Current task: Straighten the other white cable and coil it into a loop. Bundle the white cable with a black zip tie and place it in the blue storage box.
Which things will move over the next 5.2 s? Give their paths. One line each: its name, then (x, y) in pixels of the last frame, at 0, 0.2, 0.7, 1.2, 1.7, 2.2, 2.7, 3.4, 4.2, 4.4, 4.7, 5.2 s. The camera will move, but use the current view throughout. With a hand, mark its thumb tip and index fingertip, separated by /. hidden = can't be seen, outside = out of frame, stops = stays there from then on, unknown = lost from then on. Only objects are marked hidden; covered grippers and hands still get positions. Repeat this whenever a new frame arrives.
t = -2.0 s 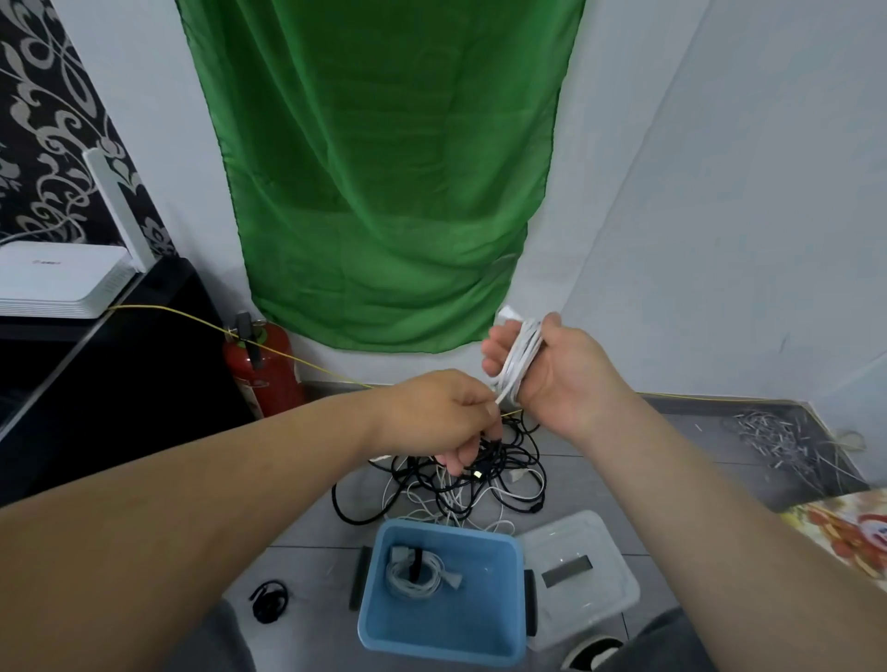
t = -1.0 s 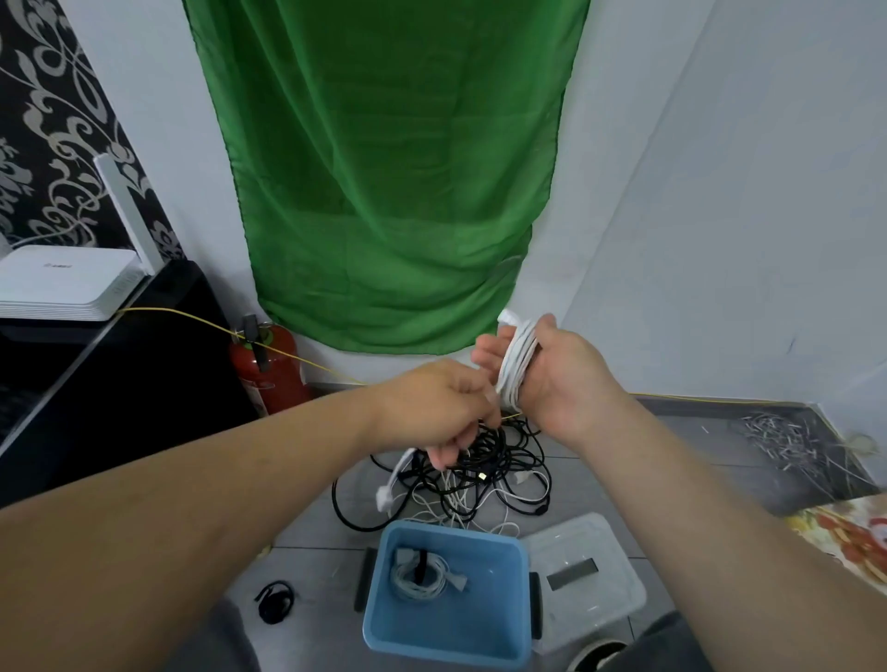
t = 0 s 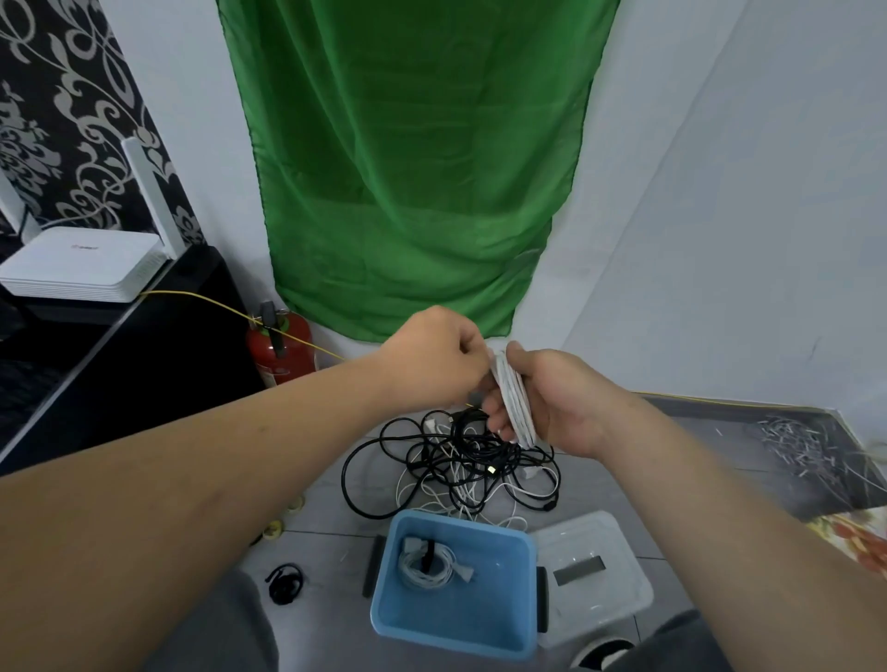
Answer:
white power cable: (514, 398) (510, 388) (514, 382) (504, 393) (450, 405) (361, 501) (355, 502) (371, 491) (377, 462) (382, 434) (386, 421) (414, 397)
black cable tie strap: (284, 583) (284, 583) (284, 583) (284, 583) (284, 583) (284, 583) (311, 558) (346, 526) (312, 478) (301, 436) (347, 390) (374, 372)
left hand: (481, 350)/(474, 373) (497, 366)/(486, 389) (523, 372)/(470, 382) (519, 364)/(511, 321) (450, 336)/(441, 363) (356, 425)/(346, 468) (310, 553)/(301, 554) (338, 530)/(342, 522) (316, 447)/(319, 452) (318, 400)/(315, 414) (377, 349)/(376, 365) (409, 344)/(409, 341)
right hand: (505, 348)/(476, 394) (509, 338)/(470, 371) (516, 327)/(486, 365) (492, 318)/(508, 378) (461, 327)/(437, 362) (355, 458)/(360, 491) (361, 481)/(365, 498) (377, 469)/(377, 481) (385, 433)/(387, 451) (383, 405)/(383, 427) (377, 389)/(366, 404) (402, 357)/(400, 378)

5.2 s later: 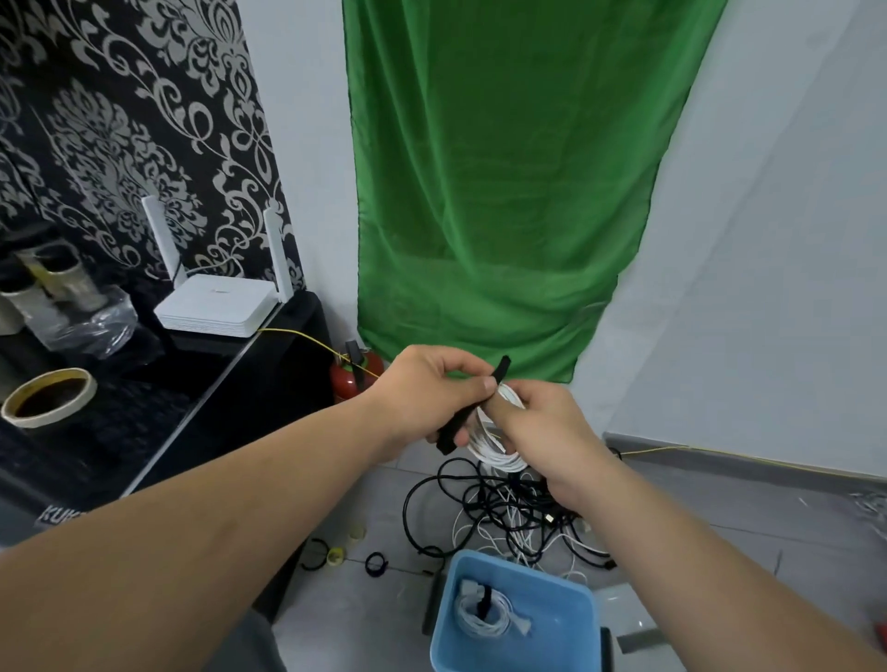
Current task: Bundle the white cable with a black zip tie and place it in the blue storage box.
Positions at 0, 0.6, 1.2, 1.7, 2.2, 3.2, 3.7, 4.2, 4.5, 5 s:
white power cable: (496, 432) (508, 417) (493, 413) (483, 429) (492, 425) (497, 426) (490, 433) (481, 434) (485, 443) (497, 436)
black cable tie strap: (471, 406) (480, 402) (474, 401) (460, 403) (480, 384) (491, 378) (495, 389) (478, 370) (490, 381) (509, 402)
left hand: (496, 384)/(494, 382) (495, 375)/(517, 360) (489, 379)/(500, 358) (466, 394)/(465, 372) (477, 393)/(467, 375) (496, 413)/(474, 379) (489, 369)/(496, 366) (479, 352)/(482, 367) (489, 363)/(499, 371) (497, 370)/(503, 362)
right hand: (486, 395)/(485, 414) (501, 351)/(494, 400) (492, 364)/(482, 392) (477, 374)/(461, 403) (486, 374)/(472, 366) (483, 384)/(475, 387) (482, 391)/(482, 391) (475, 402)/(473, 396) (478, 414)/(472, 391) (500, 399)/(496, 383)

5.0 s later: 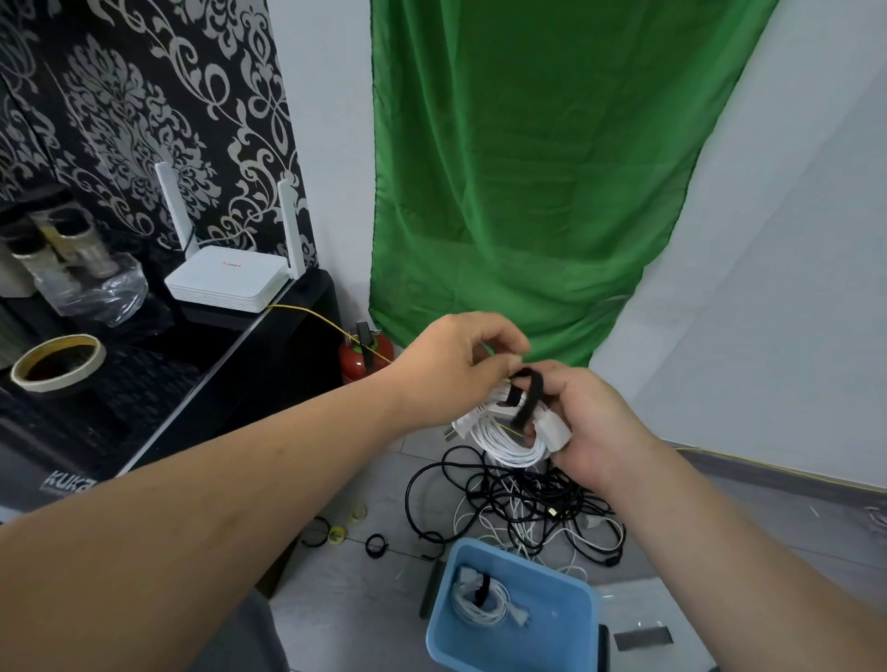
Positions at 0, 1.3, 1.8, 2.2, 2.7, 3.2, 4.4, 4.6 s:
white power cable: (509, 430) (519, 435) (524, 436) (517, 430) (523, 432) (517, 440) (524, 440) (529, 442)
black cable tie strap: (527, 396) (528, 375) (527, 380) (506, 399) (514, 405) (514, 414) (526, 408) (533, 406)
left hand: (514, 361)/(520, 354) (520, 409)/(517, 398) (517, 404)/(511, 388) (509, 397)/(495, 386) (510, 381)/(501, 388) (509, 409)/(495, 395) (519, 414)/(530, 395) (527, 419)/(534, 396)
right hand: (514, 392)/(511, 374) (523, 387)/(519, 386) (520, 381)/(518, 383) (511, 404)/(504, 384) (525, 400)/(515, 388) (519, 413)/(507, 389) (533, 402)/(517, 401) (532, 400)/(530, 397)

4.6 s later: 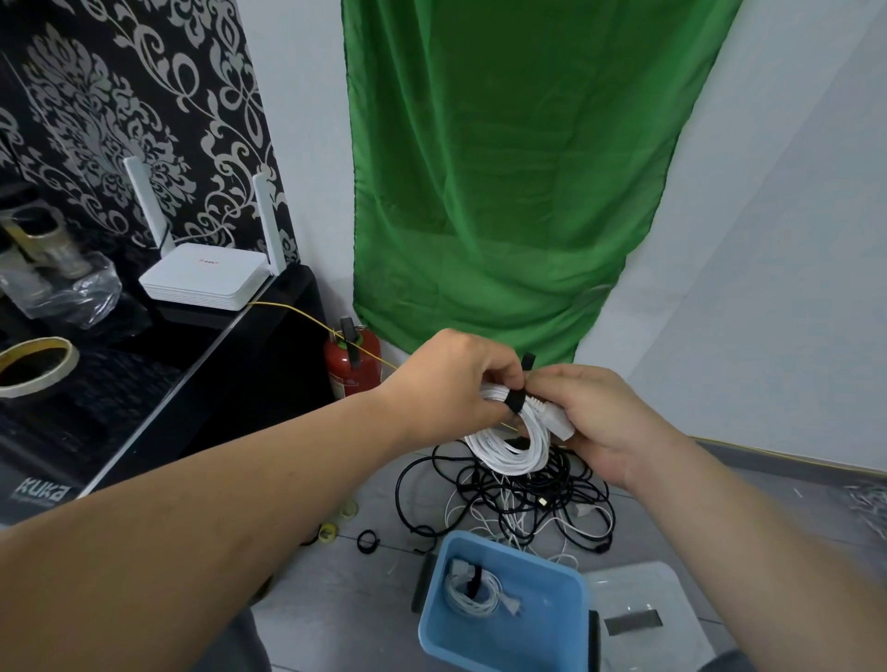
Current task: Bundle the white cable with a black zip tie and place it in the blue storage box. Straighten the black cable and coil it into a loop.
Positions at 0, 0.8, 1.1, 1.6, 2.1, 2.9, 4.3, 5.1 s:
white power cable: (513, 434) (510, 433) (508, 446) (532, 469) (529, 533) (533, 605) (529, 620) (529, 620)
black cable tie strap: (516, 398) (500, 387) (502, 398) (524, 422) (518, 498) (519, 588) (522, 601) (522, 601)
black HDMI cable: (443, 495) (443, 495) (443, 495) (443, 495) (443, 495) (443, 495) (460, 451) (593, 367)
left hand: (510, 411)/(516, 388) (500, 407)/(496, 366) (501, 418)/(498, 390) (520, 428)/(516, 431) (512, 507)/(515, 501) (522, 610)/(524, 596) (426, 467)/(441, 460) (510, 387)/(538, 393)
right hand: (515, 391)/(513, 389) (499, 408)/(495, 386) (494, 426)/(508, 401) (530, 446)/(522, 427) (530, 523)/(531, 534) (544, 584)/(532, 589) (486, 464)/(476, 476) (587, 323)/(583, 316)

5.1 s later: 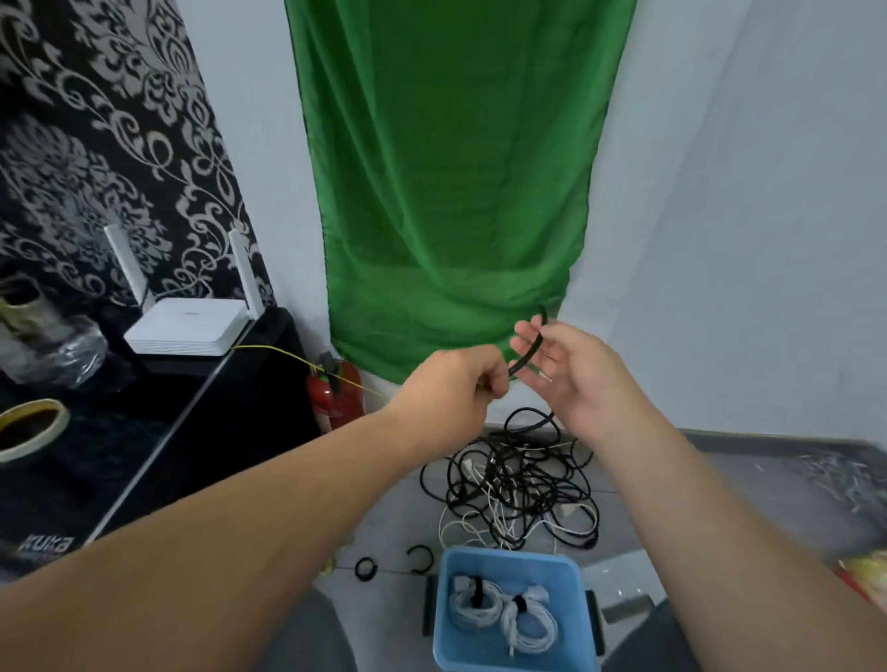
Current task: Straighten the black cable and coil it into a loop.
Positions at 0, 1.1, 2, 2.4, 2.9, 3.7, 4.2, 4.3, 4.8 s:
black HDMI cable: (524, 359) (533, 431) (525, 339) (536, 319) (565, 329) (556, 366) (537, 370) (547, 367) (550, 351)
left hand: (475, 391)/(498, 393) (512, 382)/(563, 346) (511, 362)/(500, 373) (470, 364)/(462, 379) (530, 292)/(524, 299) (524, 368)/(531, 358) (499, 304)/(476, 322) (511, 309)/(485, 328) (521, 303)/(506, 321)
right hand: (534, 330)/(530, 324) (544, 370)/(525, 396) (528, 368)/(518, 387) (589, 346)/(575, 368) (507, 366)/(504, 364) (559, 334)/(541, 335) (611, 355)/(597, 361) (596, 345)/(583, 351) (550, 313)/(522, 348)

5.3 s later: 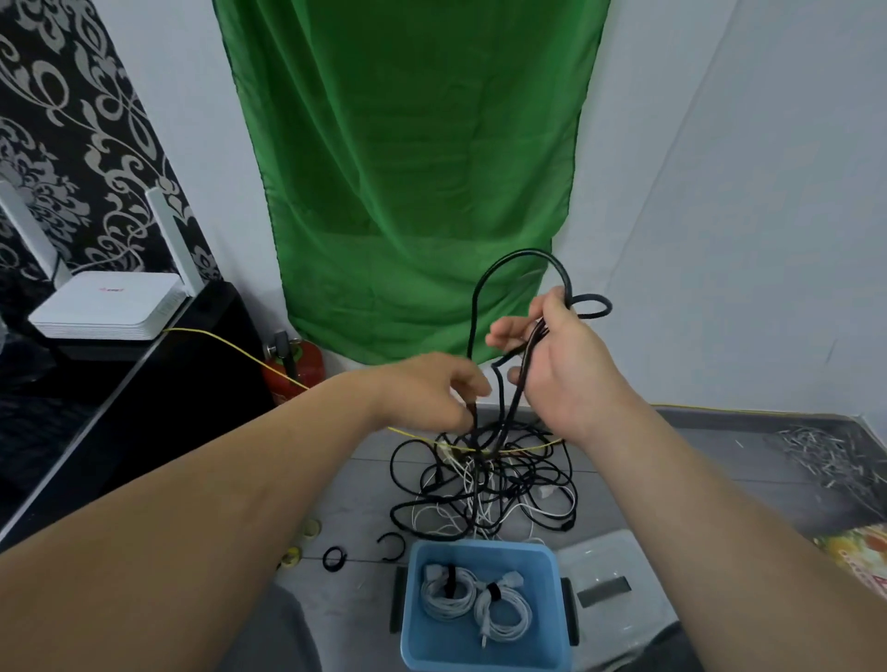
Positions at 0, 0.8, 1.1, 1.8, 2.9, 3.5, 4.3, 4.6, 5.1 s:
black HDMI cable: (521, 339) (496, 317) (518, 326) (506, 326) (550, 346) (493, 333) (540, 325) (477, 328) (501, 328)
left hand: (468, 421)/(485, 400) (461, 304)/(464, 322) (496, 352)/(512, 356) (484, 320)/(484, 318) (536, 398)/(520, 400) (472, 302)/(471, 312) (514, 375)/(500, 378) (453, 322)/(444, 320) (466, 348)/(472, 357)
right hand: (550, 291)/(533, 315) (523, 333)/(507, 361) (492, 318)/(473, 342) (515, 314)/(500, 360) (541, 290)/(524, 298) (501, 301)/(504, 338) (524, 310)/(539, 335) (508, 315)/(513, 366) (533, 287)/(521, 309)

